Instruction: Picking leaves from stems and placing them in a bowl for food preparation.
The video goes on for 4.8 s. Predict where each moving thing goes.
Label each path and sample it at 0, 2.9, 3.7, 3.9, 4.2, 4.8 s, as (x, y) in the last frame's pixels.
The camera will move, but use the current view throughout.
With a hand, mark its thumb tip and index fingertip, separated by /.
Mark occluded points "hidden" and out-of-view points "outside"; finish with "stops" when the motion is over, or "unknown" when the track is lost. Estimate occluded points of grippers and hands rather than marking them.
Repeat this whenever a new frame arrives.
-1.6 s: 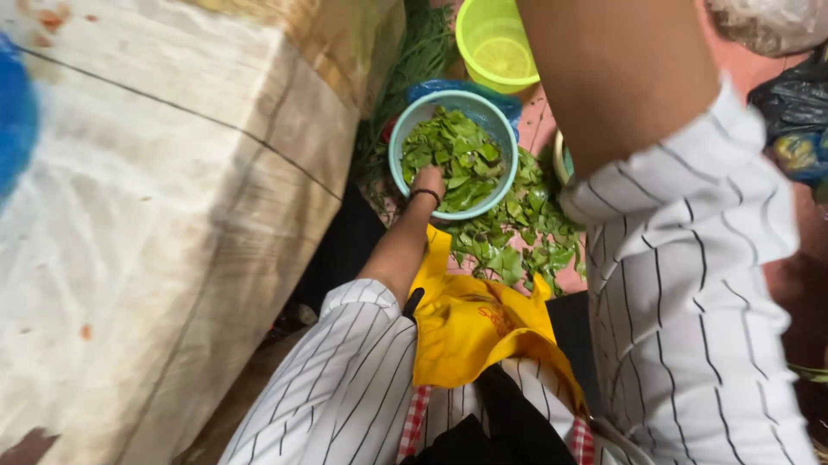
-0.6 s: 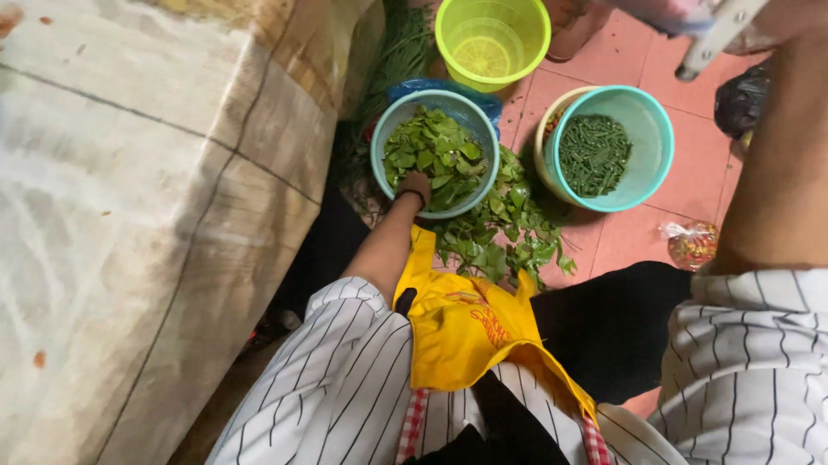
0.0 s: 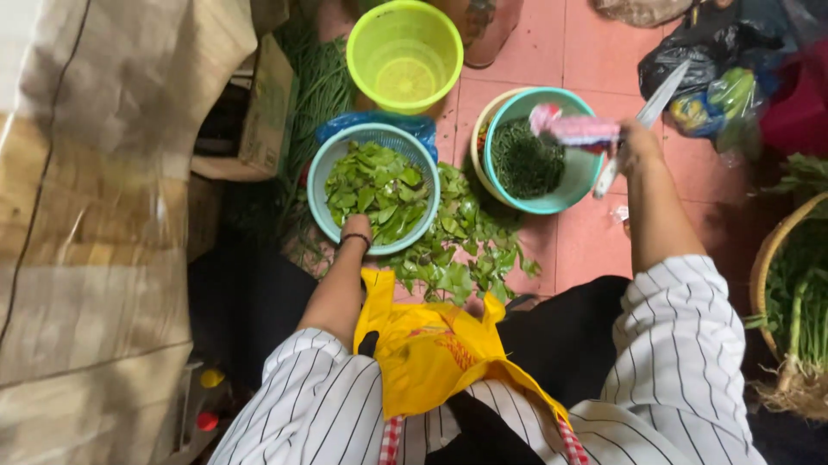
white-handled knife: (643, 123) hidden (643, 5) (630, 19) (553, 110) (393, 243)
pink plastic packet: (576, 128) outside outside hidden hidden hidden
large clear plastic bag of goods: (640, 9) hidden outside outside hidden hidden
left hand: (363, 223)/(365, 223) (360, 198)/(361, 197) (368, 199)/(367, 198) (373, 200)/(372, 201) (374, 181)/(378, 175) (378, 215)/(372, 210)

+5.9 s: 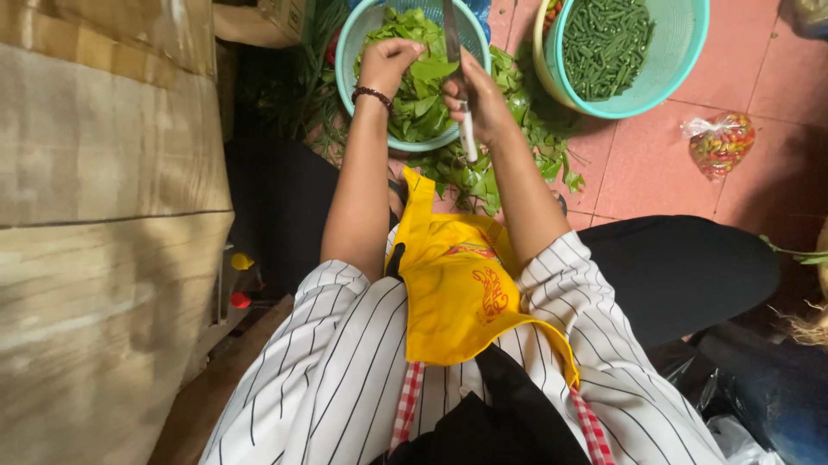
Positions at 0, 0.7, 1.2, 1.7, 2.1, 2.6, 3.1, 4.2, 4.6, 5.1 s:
white-handled knife: (458, 74) (422, 54) (444, 39) (509, 109) (479, 94) (437, 83) (506, 101) (445, 65) (457, 67) (443, 71)
left hand: (418, 48)/(420, 47) (420, 52)/(420, 47) (422, 145)/(412, 136) (439, 114)/(440, 100) (437, 62)/(435, 53) (415, 119)/(420, 118) (445, 90)/(449, 88) (421, 31)/(418, 32) (408, 11)/(405, 4) (422, 36)/(421, 29)
right hand: (466, 55)/(451, 54) (433, 70)/(443, 37) (454, 43)/(450, 67) (515, 93)/(500, 105) (484, 78)/(463, 83) (445, 90)/(440, 88) (515, 77)/(494, 89) (447, 50)/(438, 27) (463, 48)/(452, 63) (453, 51)/(431, 56)

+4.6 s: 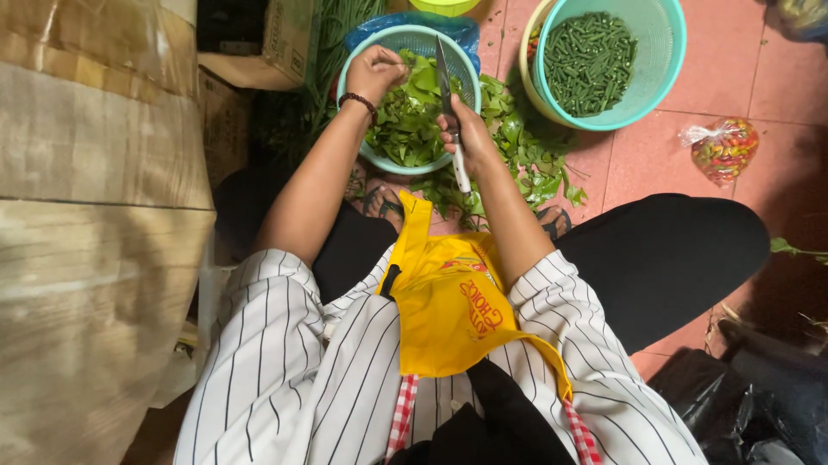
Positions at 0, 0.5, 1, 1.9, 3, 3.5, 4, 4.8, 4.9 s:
white-handled knife: (450, 112) (437, 117) (442, 130) (514, 123) (511, 153) (448, 133) (447, 125) (558, 113) (573, 111)
left hand: (403, 67)/(400, 62) (417, 87)/(415, 82) (426, 124)/(425, 120) (453, 136)/(457, 113) (446, 105)/(450, 103) (427, 88)/(423, 72) (427, 93)/(427, 78) (399, 159)/(397, 156) (420, 163)/(417, 162)
right hand: (454, 95)/(445, 109) (444, 99)/(425, 104) (440, 114)/(432, 118) (524, 130)/(513, 139) (515, 140)/(501, 145) (457, 119)/(434, 118) (454, 111)/(434, 108) (515, 132)/(515, 145) (585, 121)/(579, 135)

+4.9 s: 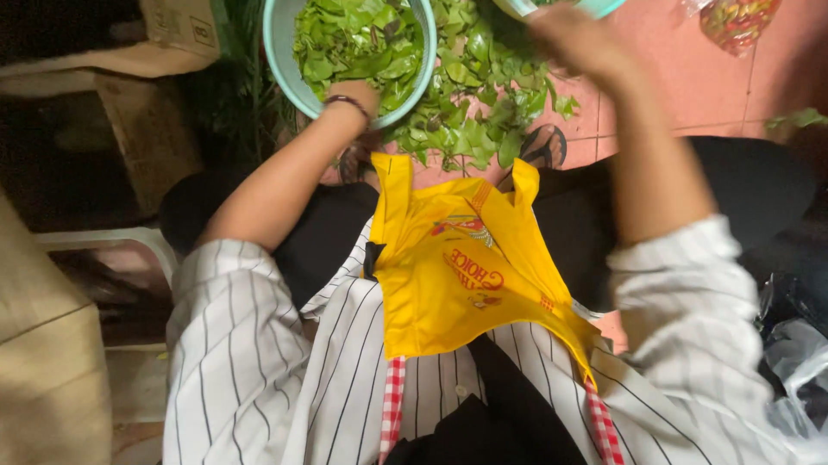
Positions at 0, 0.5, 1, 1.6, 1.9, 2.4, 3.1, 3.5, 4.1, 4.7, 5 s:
white-handled knife: (523, 8) (691, 18) (633, 49) (586, 57) (512, 21) outside (321, 19) outside outside (334, 11) (339, 22)
handful of leafy stems: hidden hidden (464, 62) (480, 90) (429, 44) (279, 39) (281, 30) (301, 37) (311, 36) (320, 60) (308, 38)
left hand: (367, 105)/(364, 103) (467, 118)/(479, 103) (473, 100)/(478, 56) (479, 94)/(486, 80) (448, 59)/(454, 50) (286, 39)/(289, 25) (299, 38)/(302, 25) (306, 50)/(300, 33) (314, 56)/(295, 25) (325, 51)/(322, 54) (302, 36)/(306, 41)
right hand: (538, 19)/(536, 37) (702, 15)/(684, 42) (646, 65)/(647, 63) (596, 72)/(602, 63) (502, 68)/(513, 40) (348, 1)/outside (325, 52)/(318, 34) (317, 43)/(313, 24) (331, 31)/(336, 25) (323, 55)/(332, 54) (327, 53)/(334, 54)

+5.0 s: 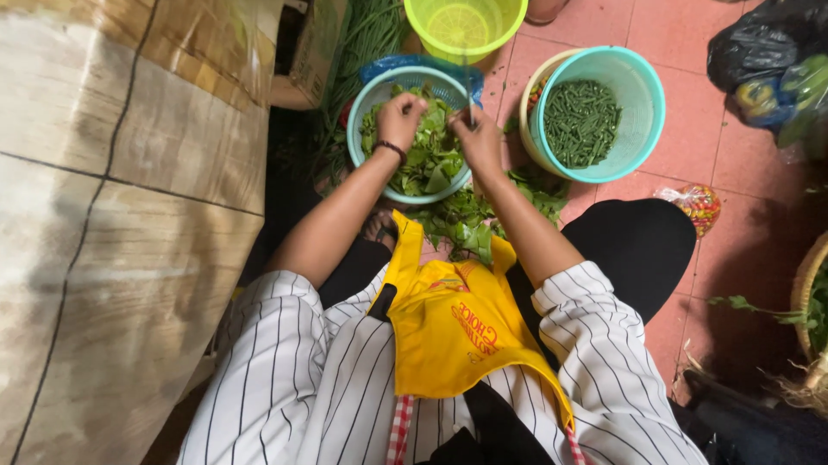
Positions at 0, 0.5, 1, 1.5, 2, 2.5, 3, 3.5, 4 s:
white-handled knife: (470, 103) (449, 117) (441, 121) (438, 126) (423, 100) (437, 95) (438, 132) (449, 122) (473, 113)
handful of leafy stems: (427, 110) (435, 135) (417, 101) (423, 104) (423, 116) hidden hidden hidden hidden
left hand: (427, 106)/(426, 111) (435, 118)/(443, 125) (415, 98)/(419, 106) (423, 107)/(424, 103) (421, 108)/(418, 111) (441, 158)/(438, 160) (404, 164)/(402, 159) (424, 163)/(435, 156) (439, 111)/(428, 101)
right hand: (452, 119)/(454, 122) (447, 131)/(450, 120) (444, 121)/(431, 124) (442, 116)/(434, 128) (433, 113)/(431, 119) (444, 97)/(436, 108) (454, 142)/(443, 136) (449, 137)/(444, 132) (451, 111)/(457, 105)

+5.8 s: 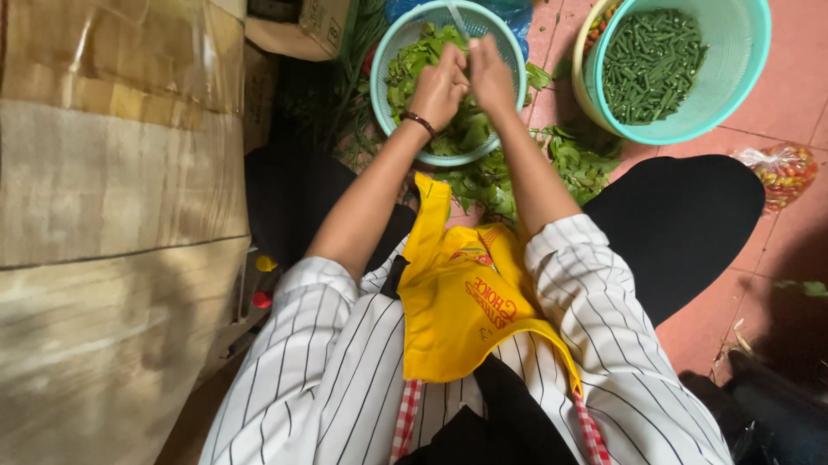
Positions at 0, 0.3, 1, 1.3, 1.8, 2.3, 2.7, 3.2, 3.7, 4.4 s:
white-handled knife: (462, 28) (472, 78) (542, 58) (568, 69) (650, 91) (692, 125) (728, 154) (776, 192) (755, 196) (657, 128)
large green leaf: hidden hidden (497, 71) (524, 80) (605, 142) (763, 236) (631, 216) stops
small leafy sprig: (538, 78) (538, 78) (538, 78) (538, 78) (538, 78) (538, 78) (538, 78) (538, 78) (534, 105) (543, 112)
left hand: (458, 74)/(455, 60) (405, 94)/(410, 86) (410, 89)/(411, 92) (460, 107)/(460, 108) (448, 125)/(456, 95) (442, 106)/(439, 96) (522, 123)/(526, 121) (490, 123)/(501, 97) (514, 123)/(513, 122) (504, 118)/(509, 103)
right hand: (474, 41)/(477, 49) (468, 92)/(477, 101) (515, 55)/(523, 42) (546, 65)/(551, 59) (623, 115)/(628, 109) (782, 212)/(794, 210) (756, 193)/(773, 177) (742, 215)/(761, 197) (724, 219)/(741, 194) (634, 162)/(640, 146)

